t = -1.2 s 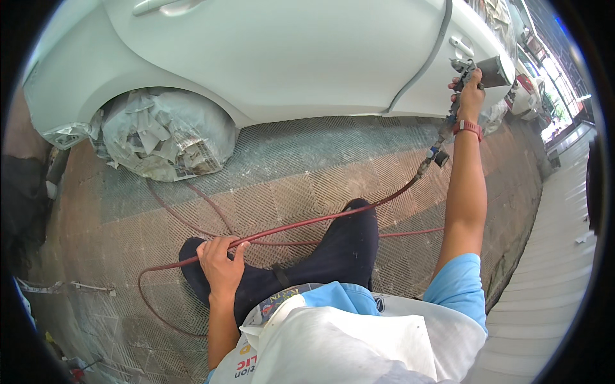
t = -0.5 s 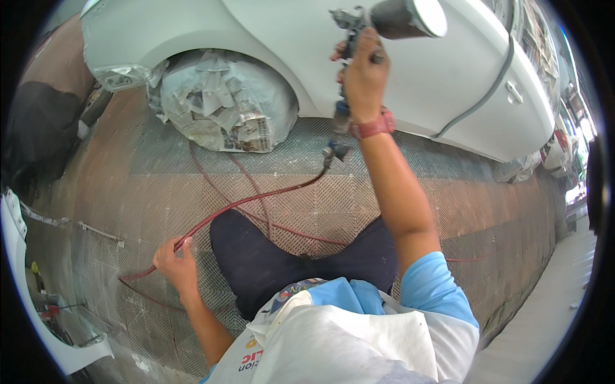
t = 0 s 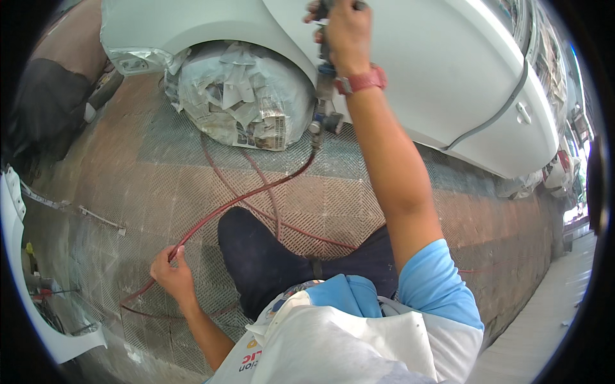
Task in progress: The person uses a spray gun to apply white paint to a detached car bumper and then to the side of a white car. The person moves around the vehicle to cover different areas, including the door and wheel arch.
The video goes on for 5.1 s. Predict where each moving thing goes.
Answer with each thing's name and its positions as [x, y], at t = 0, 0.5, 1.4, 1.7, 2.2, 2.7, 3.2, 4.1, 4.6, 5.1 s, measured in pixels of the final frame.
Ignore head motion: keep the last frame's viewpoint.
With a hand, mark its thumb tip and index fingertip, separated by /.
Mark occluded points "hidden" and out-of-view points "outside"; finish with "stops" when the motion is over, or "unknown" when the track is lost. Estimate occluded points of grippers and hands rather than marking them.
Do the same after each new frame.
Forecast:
paint spray gun with cup: [327, 19] [510, 102] [481, 30] outside [462, 12] [542, 105] [542, 67] outside [545, 59] [558, 77]
red air hose: [223, 207] [347, 217] [252, 295] [186, 285] [258, 273] [426, 240] [380, 262] [244, 273] [412, 261] [446, 224]
left hand: [181, 249]/[174, 249] [284, 233]/[276, 230] [162, 341]/[157, 341] [124, 346]/[126, 350] [160, 317]/[157, 319] [333, 249]/[315, 253] [261, 292]/[248, 295] [158, 341]/[160, 343] [286, 273]/[275, 274] [335, 247]/[318, 250]
right hand: outside [517, 106]/[498, 103] [484, 29]/[465, 40] outside [463, 10]/[447, 25] [543, 106]/[532, 117] [545, 68]/[532, 74] unknown

